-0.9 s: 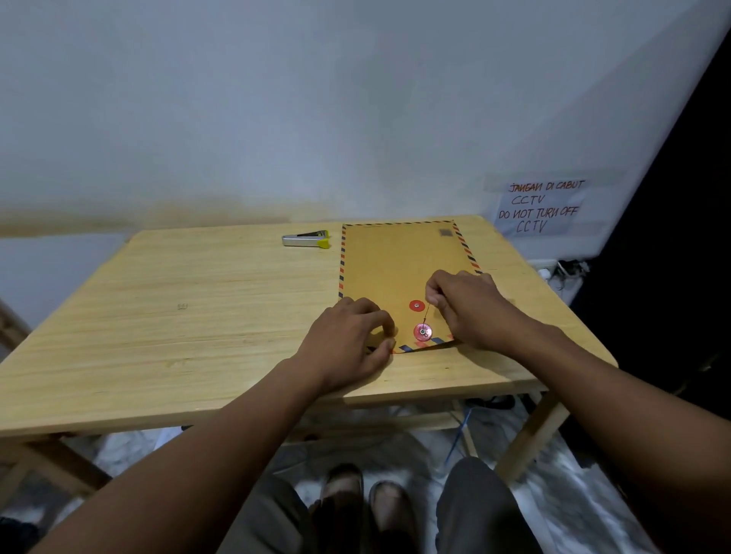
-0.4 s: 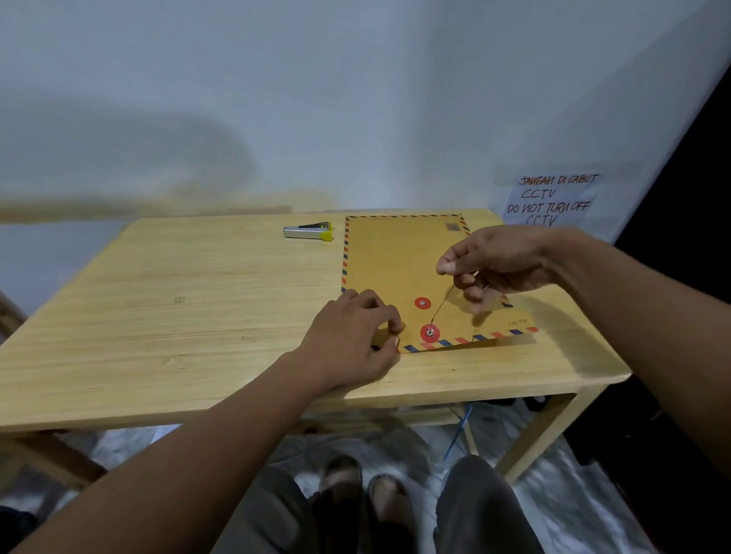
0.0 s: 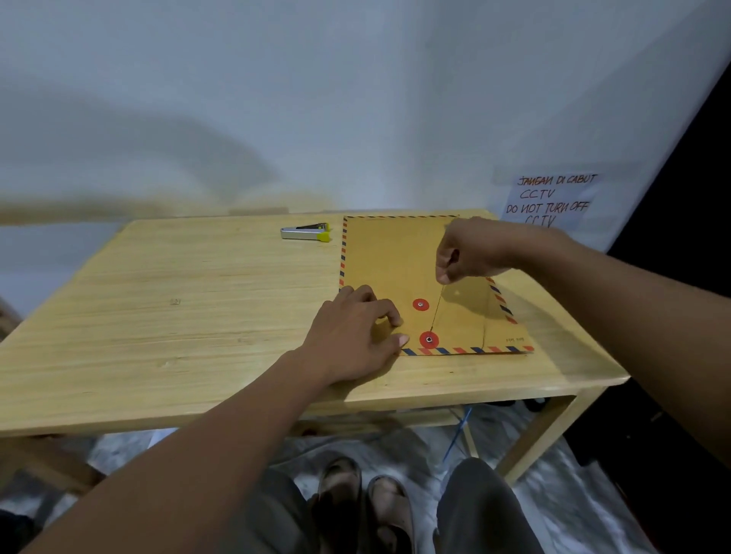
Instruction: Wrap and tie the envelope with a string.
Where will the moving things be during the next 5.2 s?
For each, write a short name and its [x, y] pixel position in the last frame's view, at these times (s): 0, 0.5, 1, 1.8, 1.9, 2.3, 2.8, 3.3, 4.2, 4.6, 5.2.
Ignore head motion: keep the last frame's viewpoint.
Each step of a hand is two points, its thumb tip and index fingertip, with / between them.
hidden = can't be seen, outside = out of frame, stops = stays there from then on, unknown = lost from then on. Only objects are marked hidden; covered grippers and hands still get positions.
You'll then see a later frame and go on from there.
thin envelope tie string: [437, 305] [410, 314] [421, 321] [440, 328] [440, 331] [426, 325] [415, 321] [425, 318] [428, 324] stops
left hand: [407, 334]/[398, 321] [409, 333]/[403, 303] [411, 331]/[412, 295] [412, 330]/[404, 304] [413, 330]/[404, 303] [394, 340]/[388, 313] [389, 341]/[382, 311] [393, 342]/[386, 313] [396, 340]/[388, 319] stops
right hand: [440, 280]/[437, 279] [392, 292]/[399, 286] [424, 291]/[431, 290] [453, 338]/[453, 337] [453, 348]/[453, 350] [421, 353]/[419, 355] [395, 303]/[395, 300] [423, 286]/[427, 286] [435, 339]/[436, 338] [426, 345]/[427, 347] [404, 334]/[408, 335]

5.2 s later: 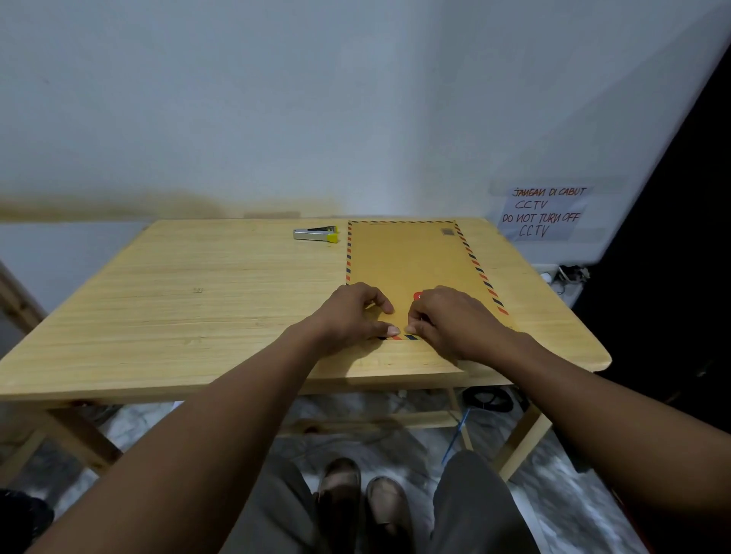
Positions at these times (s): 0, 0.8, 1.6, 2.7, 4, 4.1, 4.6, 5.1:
brown envelope with striped border: [415, 275] [415, 275] [415, 275] [416, 281] [432, 177] [429, 201] [424, 291] [416, 280]
left hand: [398, 328]/[392, 310] [398, 329]/[392, 310] [398, 329]/[391, 309] [384, 342]/[393, 327] [342, 68]/[350, 55] [340, 110]/[344, 96] [379, 269]/[374, 263] [319, 244]/[327, 240]
right hand: [405, 321]/[409, 324] [454, 331]/[459, 337] [419, 335]/[421, 337] [461, 374]/[454, 331] [512, 38]/outside [487, 129]/[497, 88] [458, 260]/[457, 250] [393, 272]/[399, 257]

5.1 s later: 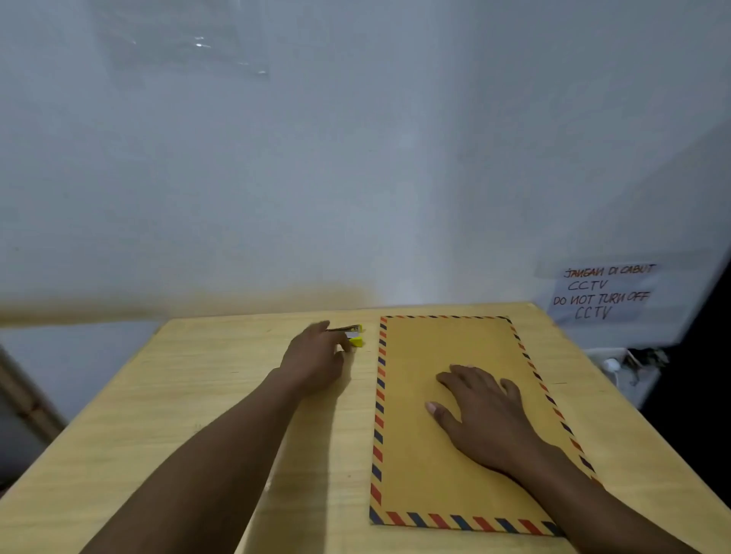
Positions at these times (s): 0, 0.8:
silver and yellow stapler: [344, 337] [293, 369]
left hand: [341, 352]/[350, 343] [289, 386]/[302, 372]
right hand: [432, 398]/[437, 370] [367, 376]/[377, 353]

